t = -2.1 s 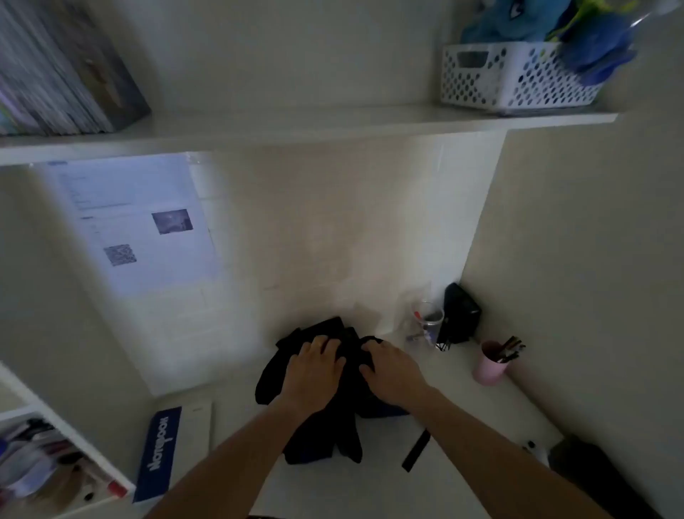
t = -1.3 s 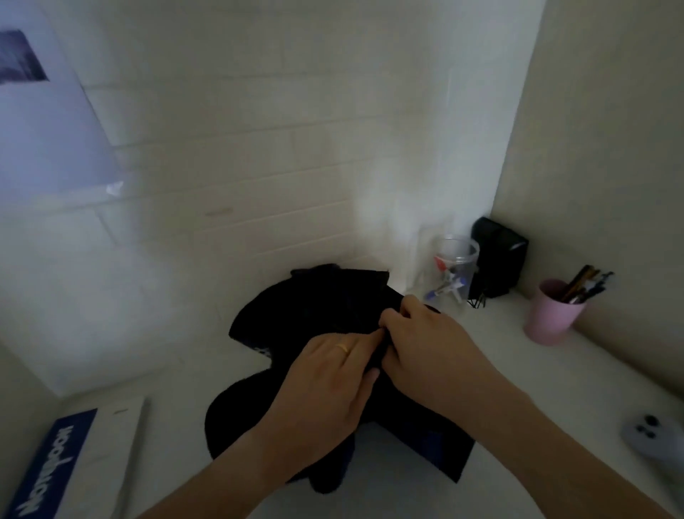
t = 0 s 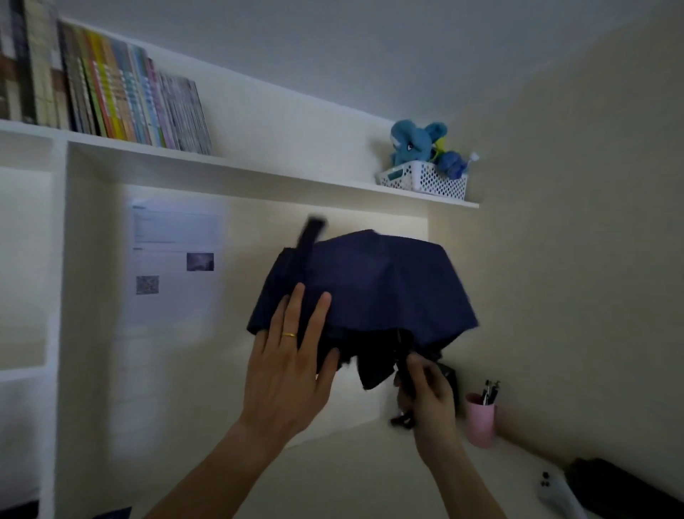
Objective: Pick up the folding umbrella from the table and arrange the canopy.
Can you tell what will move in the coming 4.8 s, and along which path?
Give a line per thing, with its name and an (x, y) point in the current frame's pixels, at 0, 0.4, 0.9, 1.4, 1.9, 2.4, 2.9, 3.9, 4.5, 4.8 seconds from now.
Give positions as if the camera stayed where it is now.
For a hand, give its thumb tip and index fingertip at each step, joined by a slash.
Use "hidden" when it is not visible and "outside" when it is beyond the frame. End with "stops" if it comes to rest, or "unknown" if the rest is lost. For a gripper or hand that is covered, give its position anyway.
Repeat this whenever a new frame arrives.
navy blue folding umbrella: (363, 300) (404, 295) (377, 299) (330, 302) (342, 328) (330, 348) (324, 375) (295, 442) (292, 400) (301, 459)
left hand: (333, 347)/(315, 295) (319, 333)/(301, 286) (325, 305)/(319, 306) (316, 335)/(318, 336) (327, 329)/(321, 327) (308, 349)/(308, 341) (284, 366)/(289, 374) (268, 425)/(270, 433) (277, 383)/(280, 387) (279, 413)/(283, 418)
right hand: (414, 355)/(400, 366) (428, 351)/(411, 354) (414, 363)/(399, 378) (441, 373)/(427, 375) (383, 345)/(396, 325) (363, 346)/(385, 353) (388, 403)/(399, 386) (356, 482)/(356, 479) (325, 422)/(325, 417) (319, 501)/(324, 501)

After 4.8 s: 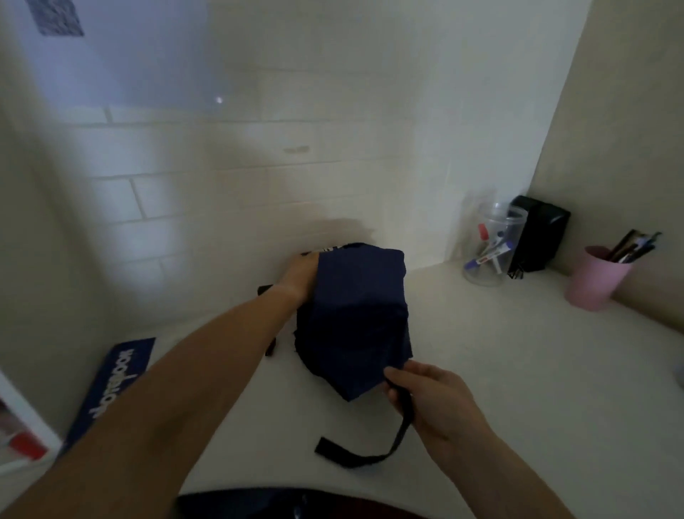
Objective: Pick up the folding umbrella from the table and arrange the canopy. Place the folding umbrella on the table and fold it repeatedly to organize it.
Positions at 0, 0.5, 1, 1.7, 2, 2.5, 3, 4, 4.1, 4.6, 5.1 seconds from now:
navy blue folding umbrella: (355, 316) (359, 347) (363, 361) (349, 351) (345, 350) (346, 357) (344, 362) stops
left hand: (322, 254)/(328, 261) (301, 299)/(304, 277) (351, 389)/(336, 368) (339, 362)/(336, 347) (336, 447)/(336, 375) (325, 457)/(316, 370) (306, 331)/(300, 331) (307, 339)/(309, 345) (309, 367)/(313, 384) (316, 438)/(304, 466) (306, 428)/(299, 457)
right hand: (382, 373)/(387, 369) (396, 462)/(401, 447) outside (374, 392)/(361, 369) (365, 430)/(358, 375) (379, 442)/(365, 392) (379, 344)/(387, 322) (391, 359)/(396, 350) (400, 381)/(400, 370) (390, 444)/(382, 420) (388, 426)/(385, 426)

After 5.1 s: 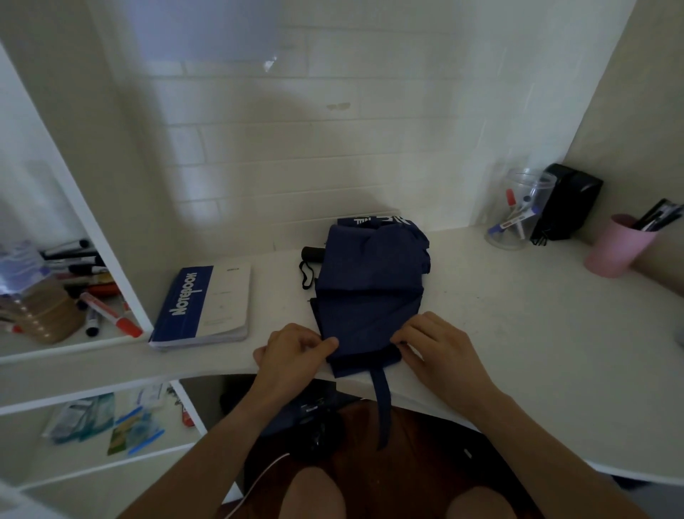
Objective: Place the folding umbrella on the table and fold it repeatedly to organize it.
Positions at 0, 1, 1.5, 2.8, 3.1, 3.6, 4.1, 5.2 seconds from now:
left hand: (335, 334)/(329, 352) (363, 358)/(368, 320) (356, 367)/(336, 304) (344, 253)/(340, 263) (335, 276)/(330, 282) (327, 296)/(330, 274) (325, 293)/(337, 282) (329, 312)/(338, 305)
right hand: (401, 342)/(399, 340) (373, 341)/(367, 310) (380, 355)/(376, 308) (422, 268)/(422, 265) (410, 288)/(420, 264) (400, 318)/(408, 281) (400, 305)/(410, 289) (417, 313)/(421, 303)

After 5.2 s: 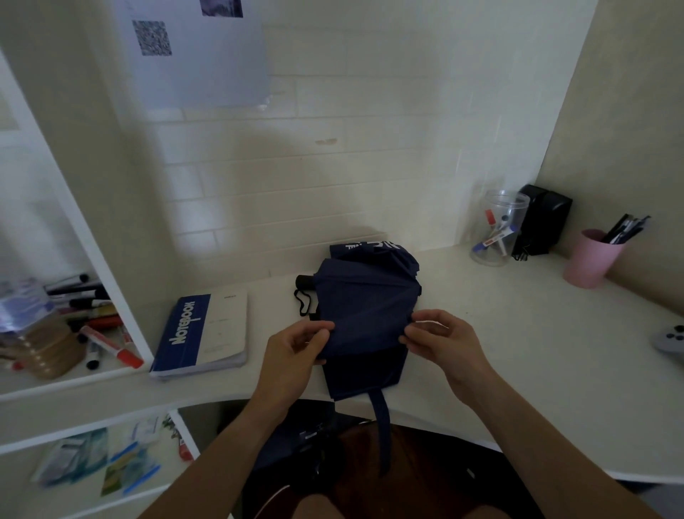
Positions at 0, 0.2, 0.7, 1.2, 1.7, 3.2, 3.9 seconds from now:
left hand: (324, 333)/(333, 326) (332, 348)/(336, 331) (328, 355)/(334, 346) (330, 374)/(332, 360) (356, 351)/(357, 338) (342, 390)/(346, 341) (355, 263)/(356, 262)
right hand: (408, 330)/(411, 320) (403, 331)/(409, 329) (407, 347)/(407, 335) (399, 361)/(411, 350) (396, 377)/(409, 366) (379, 387)/(370, 341) (380, 368)/(371, 329)

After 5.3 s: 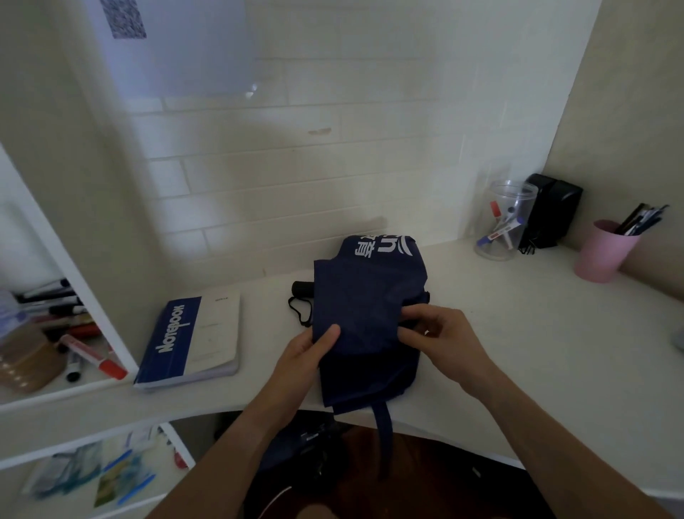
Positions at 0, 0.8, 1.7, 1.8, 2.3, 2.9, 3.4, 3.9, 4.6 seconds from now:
left hand: (337, 327)/(347, 319) (326, 346)/(338, 353) (331, 377)/(317, 406) (334, 388)/(320, 408) (338, 405)/(371, 373) (351, 367)/(355, 341) (355, 379)/(367, 341) (355, 378)/(366, 340) (339, 330)/(311, 321)
right hand: (398, 332)/(392, 317) (412, 346)/(422, 330) (414, 361)/(424, 364) (410, 370)/(425, 370) (409, 382)/(415, 376) (393, 390)/(380, 352) (394, 300)/(396, 288) (386, 262)/(387, 258) (406, 371)/(397, 362)

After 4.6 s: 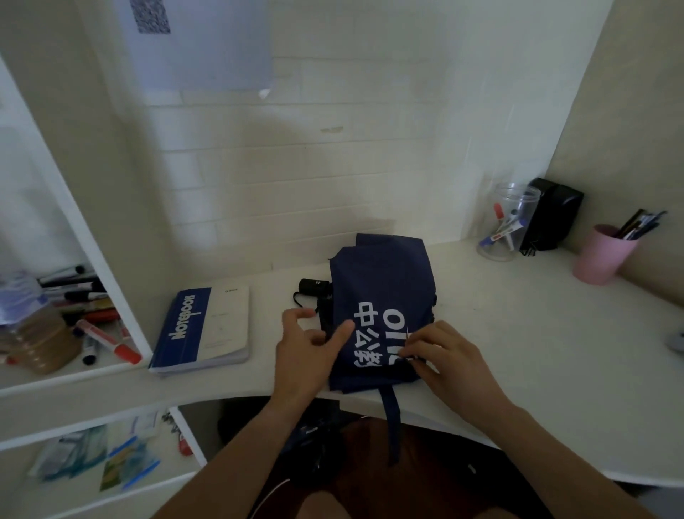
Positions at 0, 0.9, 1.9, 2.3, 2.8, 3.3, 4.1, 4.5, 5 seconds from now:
left hand: (349, 321)/(322, 312) (340, 341)/(348, 326) (353, 357)/(347, 330) (356, 377)/(343, 335) (345, 367)/(345, 324) (346, 388)/(340, 341) (347, 337)/(345, 334) (364, 388)/(385, 359) (362, 389)/(383, 359)
right hand: (411, 363)/(403, 354) (412, 332)/(424, 328) (423, 362)/(413, 335) (429, 375)/(424, 366) (425, 384)/(419, 381) (409, 369)/(409, 362) (409, 380)/(391, 350) (405, 343)/(399, 325) (381, 244)/(385, 237)

